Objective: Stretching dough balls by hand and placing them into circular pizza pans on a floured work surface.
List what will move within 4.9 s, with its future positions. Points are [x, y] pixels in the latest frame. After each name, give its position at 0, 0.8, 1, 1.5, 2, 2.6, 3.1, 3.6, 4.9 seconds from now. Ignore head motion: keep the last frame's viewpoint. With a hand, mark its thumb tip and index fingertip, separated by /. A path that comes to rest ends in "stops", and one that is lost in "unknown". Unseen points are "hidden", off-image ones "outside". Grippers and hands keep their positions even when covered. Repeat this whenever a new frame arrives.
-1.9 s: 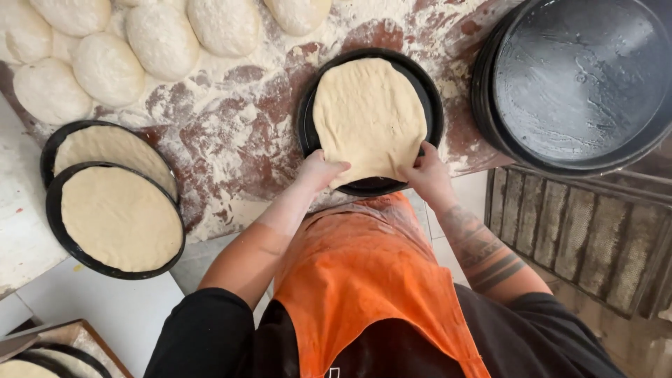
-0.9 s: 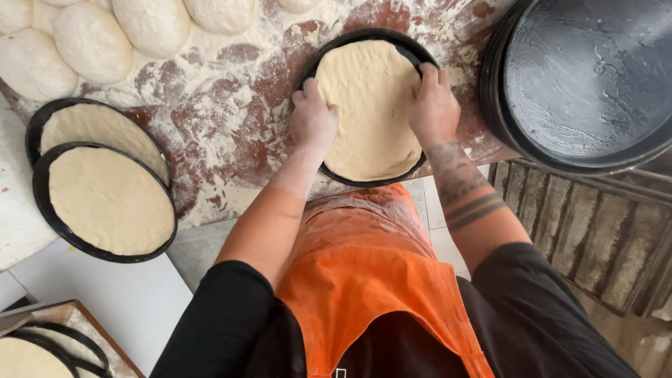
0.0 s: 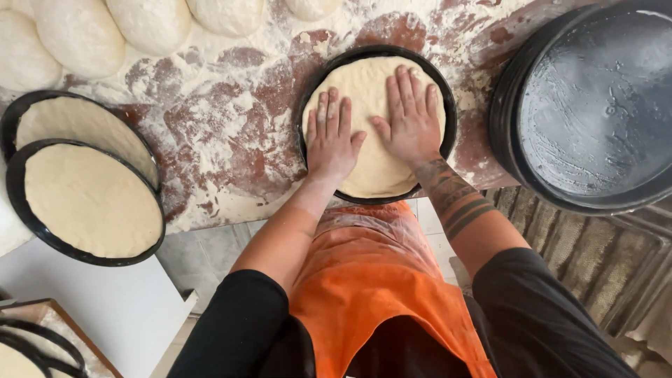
left hand: [367, 134]/[347, 98] [374, 131]/[361, 89] [378, 133]/[364, 91] [438, 186]/[452, 144] [419, 215]/[424, 182] [398, 169]/[406, 132] [398, 177]/[403, 141] [326, 191]/[323, 163] [354, 215]/[355, 204]
right hand: [371, 119]/[390, 78] [376, 121]/[402, 81] [382, 128]/[409, 85] [487, 196]/[468, 171] [444, 192]/[444, 168] [391, 168]/[410, 130] [390, 178]/[404, 140] [345, 209]/[344, 171] [372, 223]/[372, 199]

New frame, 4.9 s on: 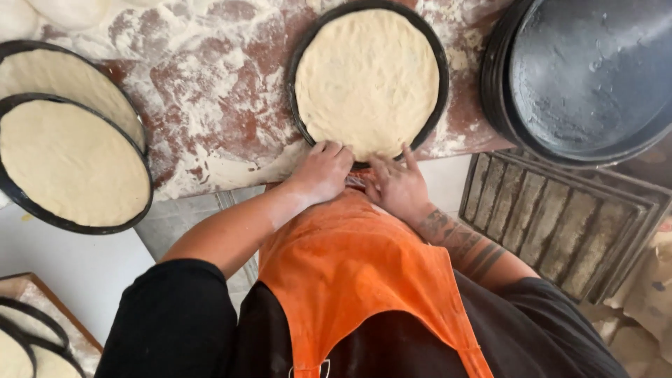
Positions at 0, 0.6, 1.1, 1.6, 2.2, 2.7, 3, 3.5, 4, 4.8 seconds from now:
round black pizza pan: [368, 84] [367, 87] [369, 88] [369, 91] [96, 109] [103, 118] [91, 125] [75, 119] stops
flat stretched pizza dough: [366, 83] [366, 87] [365, 90] [367, 93] [96, 111] [103, 118] [92, 125] [78, 120] stops
round black pizza pan: [598, 65] [598, 65] [598, 65] [598, 65] [598, 65] [598, 65] [598, 65] [588, 69] [574, 56] [387, 96]
left hand: [348, 174]/[349, 164] [332, 142]/[323, 117] [310, 122]/[297, 107] [283, 131]/[282, 134] [46, 182]/[53, 189] [45, 173]/[43, 175] [18, 178]/outside [103, 144]/[94, 133] [199, 143]/[197, 136] [63, 77]/[74, 82]
right hand: [367, 180]/[367, 155] [395, 123]/[424, 93] [395, 74]/[415, 35] [432, 92]/[442, 96] [143, 105]/[165, 102] [132, 113]/[155, 106] [291, 127]/[302, 128] [584, 152]/[570, 175] [627, 145]/[639, 161] [434, 114]/[440, 121]

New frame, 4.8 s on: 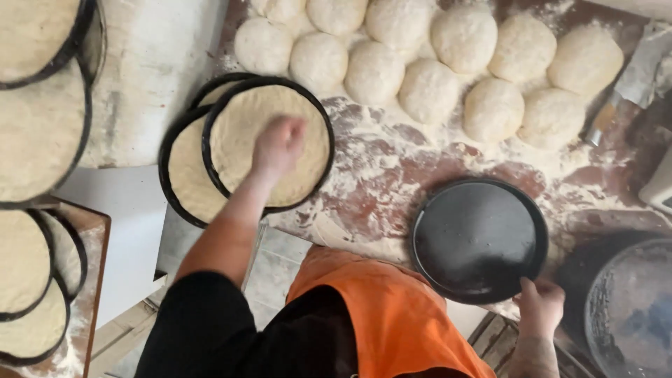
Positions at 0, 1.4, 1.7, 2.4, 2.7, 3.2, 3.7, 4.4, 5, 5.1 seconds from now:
round black pizza pan: [480, 240] [638, 312] stops
piece of pale pizza dough: [262, 46] [277, 38] [325, 54] [409, 195] [402, 194] [396, 185] [401, 188] [404, 193] [402, 185] [400, 188]
left hand: [304, 125]/[301, 128] [277, 18]/[268, 4] [319, 51]/[315, 16] [373, 235]/[372, 222] [316, 245]/[315, 236] [341, 222]/[344, 212] [408, 202]/[421, 169] [413, 199]/[417, 180] [373, 188]/[375, 174] [359, 202]/[363, 190]

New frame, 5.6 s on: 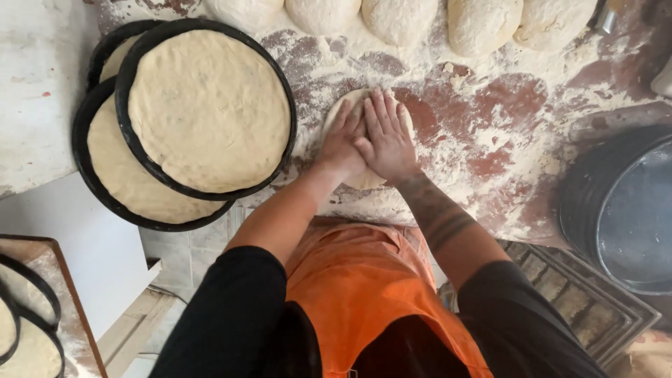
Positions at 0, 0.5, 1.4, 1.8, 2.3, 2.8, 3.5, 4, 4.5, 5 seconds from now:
round black pizza pan: [643, 215] [643, 215] [643, 215] [643, 215] [643, 215] [643, 215] outside outside [504, 167] [507, 153]
piece of pale pizza dough: [368, 138] [365, 137] [374, 142] [375, 149] [361, 140] [353, 143] [368, 145] [368, 145] [364, 143] [374, 144]
left hand: [375, 143]/[383, 110] [367, 154]/[366, 115] [441, 159]/[435, 115] [411, 150]/[404, 103] [360, 142]/[360, 107] [351, 194]/[353, 157] [336, 161]/[337, 146] [345, 163]/[342, 142] [341, 148]/[321, 117] [352, 149]/[342, 141]
right hand: [355, 136]/[365, 100] [368, 139]/[378, 98] [514, 198]/[467, 186] [461, 197]/[445, 191] [351, 143]/[367, 100] [342, 196]/[351, 152] [641, 254]/[627, 263] [640, 283]/[665, 289] [534, 243]/[539, 243] [509, 230]/[520, 229]

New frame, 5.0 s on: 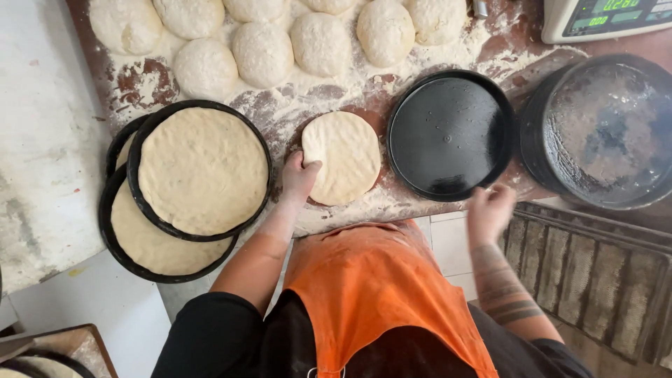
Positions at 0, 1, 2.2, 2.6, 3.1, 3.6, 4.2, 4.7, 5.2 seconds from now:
piece of pale pizza dough: [340, 158] [367, 141] [412, 129] [429, 119] [435, 95] [397, 101] [392, 135] [451, 144] [531, 154]
left hand: [324, 166]/[315, 163] [372, 180]/[360, 129] [383, 155]/[364, 129] [425, 128]/[412, 97] [430, 116]/[415, 109] [441, 102]/[432, 73] [414, 122]/[418, 128] [526, 124]/[517, 115] [494, 166]/[513, 137]
right hand: [482, 193]/[491, 189] [387, 120]/[363, 114] [455, 119]/[422, 92] [397, 107]/[394, 87] outside [459, 90]/[432, 64] [457, 127]/[455, 110] [530, 141]/[474, 132] [619, 173]/[586, 148]

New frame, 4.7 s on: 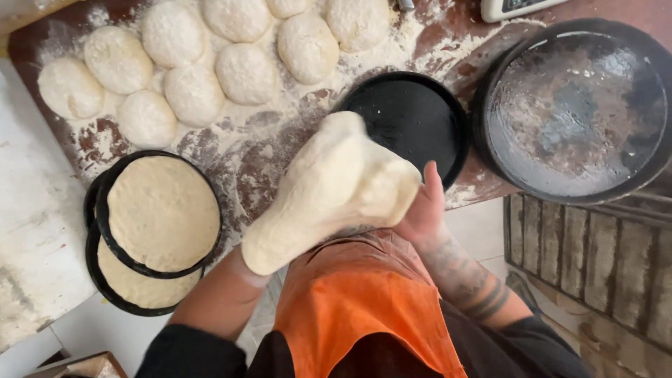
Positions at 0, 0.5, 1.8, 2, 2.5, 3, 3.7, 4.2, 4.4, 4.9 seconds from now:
piece of pale pizza dough: [331, 189] [408, 192] [397, 134] [400, 133] [402, 133] [402, 136] [401, 138] [391, 138] [390, 139] [382, 145]
left hand: [372, 174]/[361, 166] [354, 219]/[380, 180] [364, 108]/[355, 99] [399, 122]/[406, 102] [411, 142]/[414, 117] [401, 131]/[400, 104] [357, 129]/[350, 102] [339, 153]/[333, 129] [341, 164]/[339, 141] [324, 163]/[327, 151]
right hand: [435, 163]/[376, 161] [511, 201]/[468, 179] [428, 128]/[443, 102] [432, 131]/[451, 103] [407, 142]/[428, 114] [395, 130]/[414, 97] [373, 143]/[396, 110] [347, 139]/[367, 108] [341, 143]/[359, 111] [331, 165]/[336, 132]

